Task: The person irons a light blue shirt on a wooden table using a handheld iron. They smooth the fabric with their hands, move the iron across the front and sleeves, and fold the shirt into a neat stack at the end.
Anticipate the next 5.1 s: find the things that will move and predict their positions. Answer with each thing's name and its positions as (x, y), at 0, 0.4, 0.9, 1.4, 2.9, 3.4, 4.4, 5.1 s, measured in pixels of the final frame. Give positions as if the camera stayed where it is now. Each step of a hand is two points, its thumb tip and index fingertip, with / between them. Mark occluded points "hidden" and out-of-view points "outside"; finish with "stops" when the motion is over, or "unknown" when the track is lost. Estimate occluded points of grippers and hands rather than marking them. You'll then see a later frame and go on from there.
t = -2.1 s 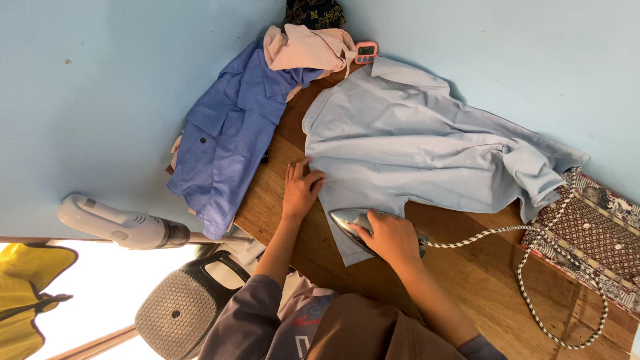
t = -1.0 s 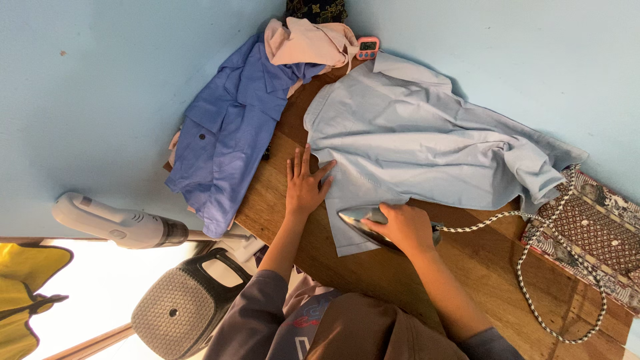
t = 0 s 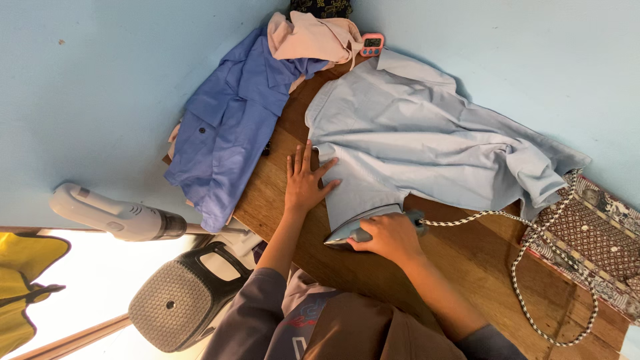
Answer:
gray corded iron: (375, 229) (383, 228) (382, 211) (376, 219) (575, 334) stops
light blue shirt: (428, 146) (428, 146) (428, 146) (428, 146) (412, 169) (417, 187) (392, 199) (403, 173)
left hand: (340, 183)/(335, 162) (341, 182)/(336, 161) (325, 172)/(333, 157) (323, 170)/(332, 157) (335, 208)/(336, 178) (313, 211)/(311, 172) (337, 97)/(341, 88) (347, 71)/(344, 60)
right hand: (350, 243)/(370, 230) (357, 243)/(378, 232) (360, 202)/(385, 200) (350, 213)/(376, 212) (481, 275)/(495, 264) (436, 312)/(469, 296) (509, 202)/(511, 198) (516, 170)/(521, 173)

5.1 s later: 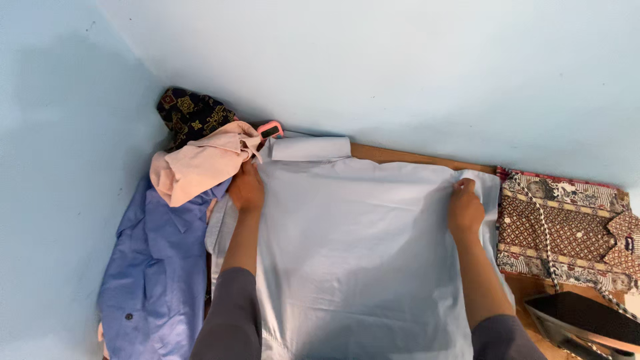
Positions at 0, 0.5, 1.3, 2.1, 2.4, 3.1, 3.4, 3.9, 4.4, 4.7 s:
light blue shirt: (355, 255) (363, 255) (365, 296) (358, 298) (357, 291) (350, 279) (353, 285) (356, 284) (361, 284) (364, 287)
left hand: (254, 166)/(245, 158) (264, 207)/(249, 184) (280, 320)/(266, 290) (336, 292)/(329, 264) (338, 292)/(331, 263) (339, 290)/(332, 262) (341, 291)/(333, 262) (340, 291)/(332, 263) (338, 288)/(333, 262) (267, 265)/(259, 241)
right hand: (456, 187)/(462, 187) (458, 208)/(462, 197) (453, 356)/(477, 330) (501, 340)/(508, 335) (472, 326)/(475, 316) (462, 278)/(472, 270) (512, 305)/(532, 303) (472, 300)/(481, 281) (482, 318)/(495, 296) (471, 314)/(480, 289)

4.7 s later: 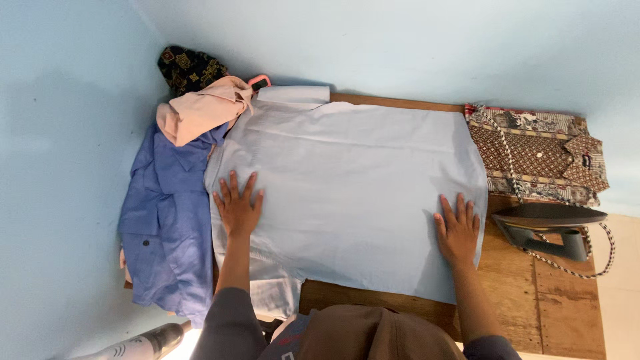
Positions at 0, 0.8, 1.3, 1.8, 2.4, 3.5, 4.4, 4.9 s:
gray corded iron: (547, 230) (547, 230) (547, 230) (532, 222) (287, 183) (254, 174) (276, 174) (283, 174)
light blue shirt: (342, 195) (335, 189) (335, 183) (334, 173) stops
left hand: (261, 193)/(253, 174) (333, 220)/(328, 195) (374, 222)/(377, 202) (408, 237)/(415, 214) (227, 212)/(212, 198) (221, 213)/(218, 191) (237, 180)/(232, 167) (239, 178)/(234, 159)
right hand: (436, 215)/(443, 196) (388, 233)/(396, 208) (542, 258)/(575, 268) (543, 230)/(545, 229) (284, 178)/(300, 157) (249, 174)/(262, 157) (272, 168)/(291, 162) (277, 169)/(296, 163)

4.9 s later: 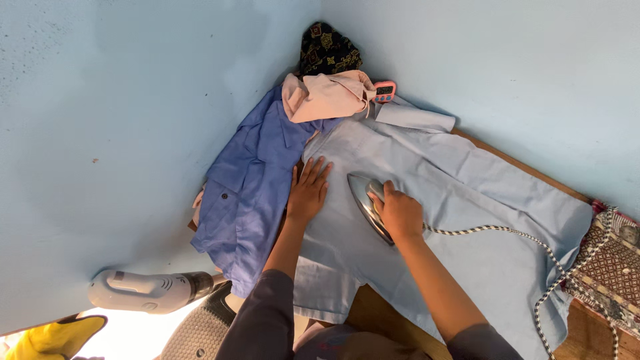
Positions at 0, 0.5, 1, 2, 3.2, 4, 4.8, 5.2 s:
gray corded iron: (378, 206) (363, 223) (380, 234) (465, 315) (473, 352) outside (461, 330) (505, 351)
left hand: (326, 183)/(330, 164) (324, 182)/(328, 163) (323, 184)/(328, 165) (365, 219)/(366, 197) (373, 256)/(378, 232) (376, 256)/(380, 231) (384, 249)/(387, 223) (386, 249)/(389, 223)
right hand: (370, 195)/(390, 197) (350, 222)/(366, 207) (371, 223)/(388, 216) (459, 306)/(480, 302) (454, 355)/(476, 344) (540, 341)/outside (436, 323)/(463, 325) (487, 344)/(513, 348)

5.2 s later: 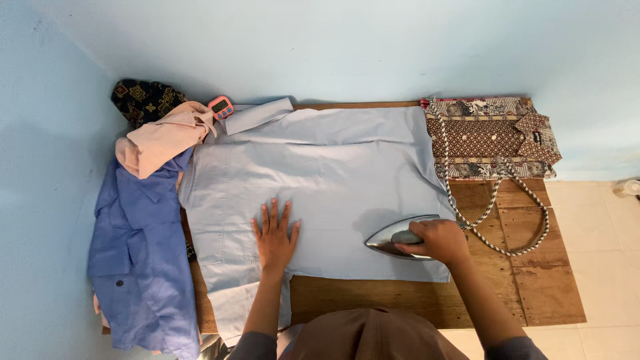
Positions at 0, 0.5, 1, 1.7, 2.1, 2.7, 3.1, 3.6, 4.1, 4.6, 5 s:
gray corded iron: (410, 238) (409, 227) (416, 233) (411, 245) (400, 227) (409, 215) (350, 210) (406, 221) (409, 235) (416, 240) (416, 215)
right hand: (398, 242)/(418, 232) (393, 225)/(418, 221) (401, 234)/(428, 229) (396, 250)/(419, 241) (384, 224)/(408, 220) (390, 205)/(416, 204) (331, 211)/(353, 200) (393, 224)/(416, 218) (395, 233)/(419, 228) (401, 239)/(425, 234) (402, 207)/(427, 205)

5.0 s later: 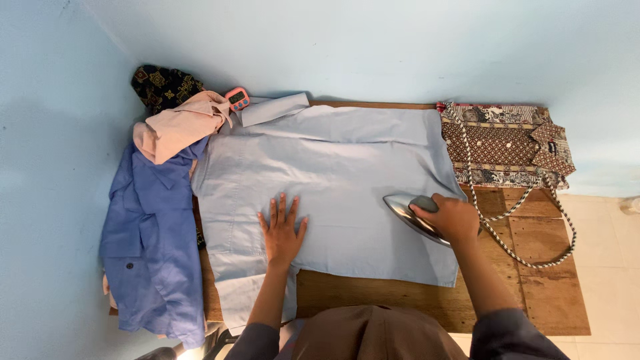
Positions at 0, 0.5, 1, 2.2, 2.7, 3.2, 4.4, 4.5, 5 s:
gray corded iron: (425, 218) (423, 244) (407, 248) (400, 247) (416, 224) (420, 233) (430, 235) (413, 234) (408, 231)
left hand: (306, 220)/(295, 198) (306, 219)/(295, 197) (305, 219)/(295, 197) (304, 220)/(293, 197) (306, 219)/(295, 197) (306, 220)/(295, 198) (310, 241)/(297, 218) (307, 239)/(295, 218) (239, 222)/(222, 203)
right hand: (411, 209)/(437, 209) (407, 240)/(428, 237) (393, 251)/(417, 246) (386, 255)/(407, 242) (399, 214)/(428, 219) (407, 224)/(431, 223) (415, 231)/(439, 221) (398, 231)/(421, 223) (391, 222)/(416, 216)

